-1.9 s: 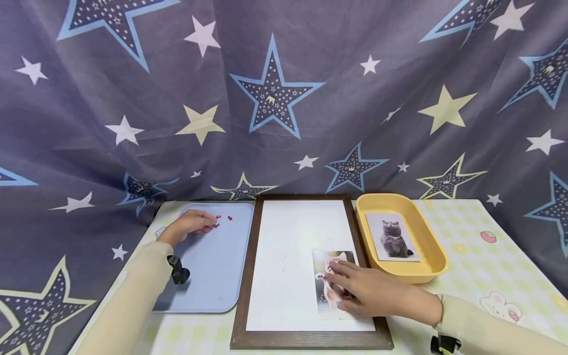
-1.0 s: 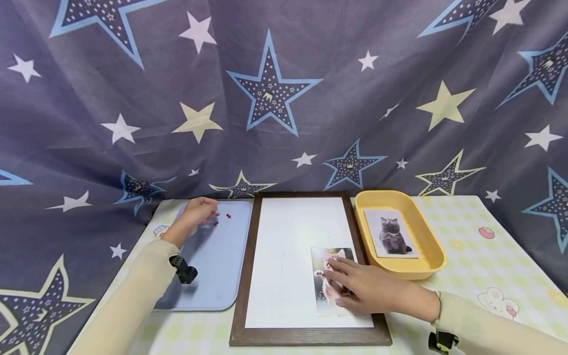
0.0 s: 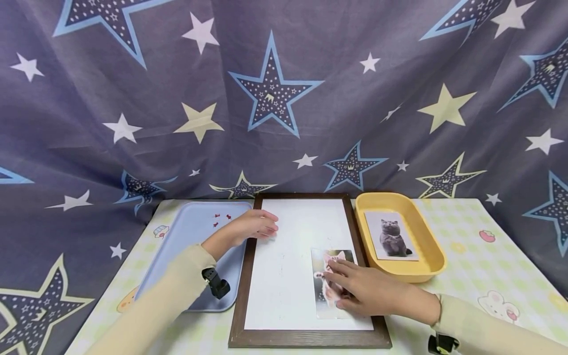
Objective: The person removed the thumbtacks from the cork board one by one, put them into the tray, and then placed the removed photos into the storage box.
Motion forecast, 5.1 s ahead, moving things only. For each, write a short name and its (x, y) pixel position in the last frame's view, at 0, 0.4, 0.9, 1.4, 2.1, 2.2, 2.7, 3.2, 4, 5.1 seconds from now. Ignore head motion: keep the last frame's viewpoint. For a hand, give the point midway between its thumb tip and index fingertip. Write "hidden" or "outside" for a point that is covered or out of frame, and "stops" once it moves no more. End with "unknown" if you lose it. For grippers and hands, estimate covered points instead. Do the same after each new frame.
left hand: (270, 222) (285, 231) (297, 238) (303, 240) (307, 249) (308, 250) (309, 258) (309, 262) stops

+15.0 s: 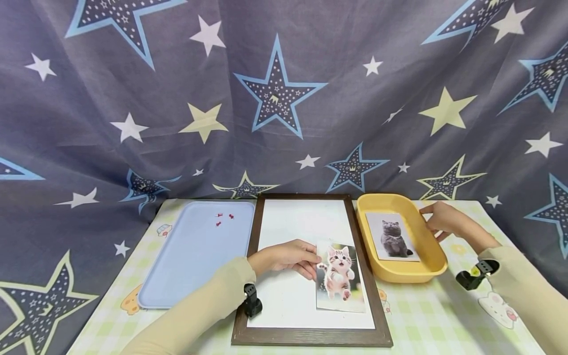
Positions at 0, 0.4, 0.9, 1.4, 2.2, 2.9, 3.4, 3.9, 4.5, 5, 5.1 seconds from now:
photo of a pale ginger kitten: (338, 275) (338, 276) (340, 277) (340, 276) (340, 269) (338, 256) (343, 235) (355, 220) (361, 208) (369, 207) (370, 207)
left hand: (312, 261) (313, 261) (313, 266) (313, 266) (311, 261) (311, 248) (316, 230) (327, 212) (334, 200) (344, 196) (345, 195)

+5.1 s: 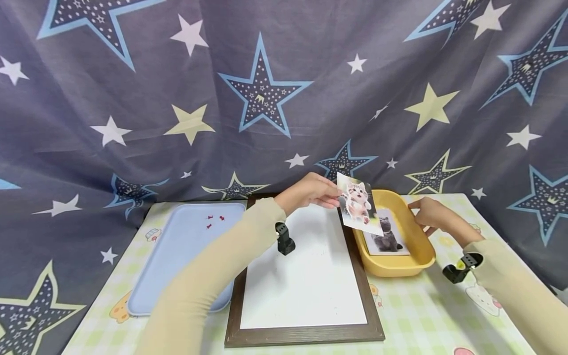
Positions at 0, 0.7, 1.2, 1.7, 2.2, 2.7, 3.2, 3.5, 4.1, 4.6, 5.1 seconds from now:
photo of a pale ginger kitten: (359, 204) (361, 207) (363, 212) (366, 214) (369, 217) (370, 220) (370, 224) stops
left hand: (334, 193) (338, 195) (341, 201) (345, 203) (348, 206) (350, 208) (351, 210) stops

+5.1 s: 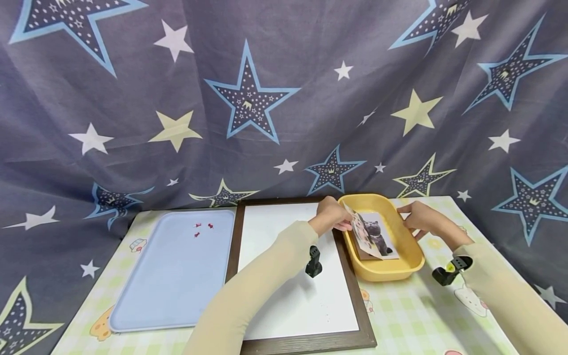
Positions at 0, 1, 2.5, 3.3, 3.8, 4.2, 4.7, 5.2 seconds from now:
left hand: (341, 218) (341, 213) (340, 215) (340, 211) (343, 209) stops

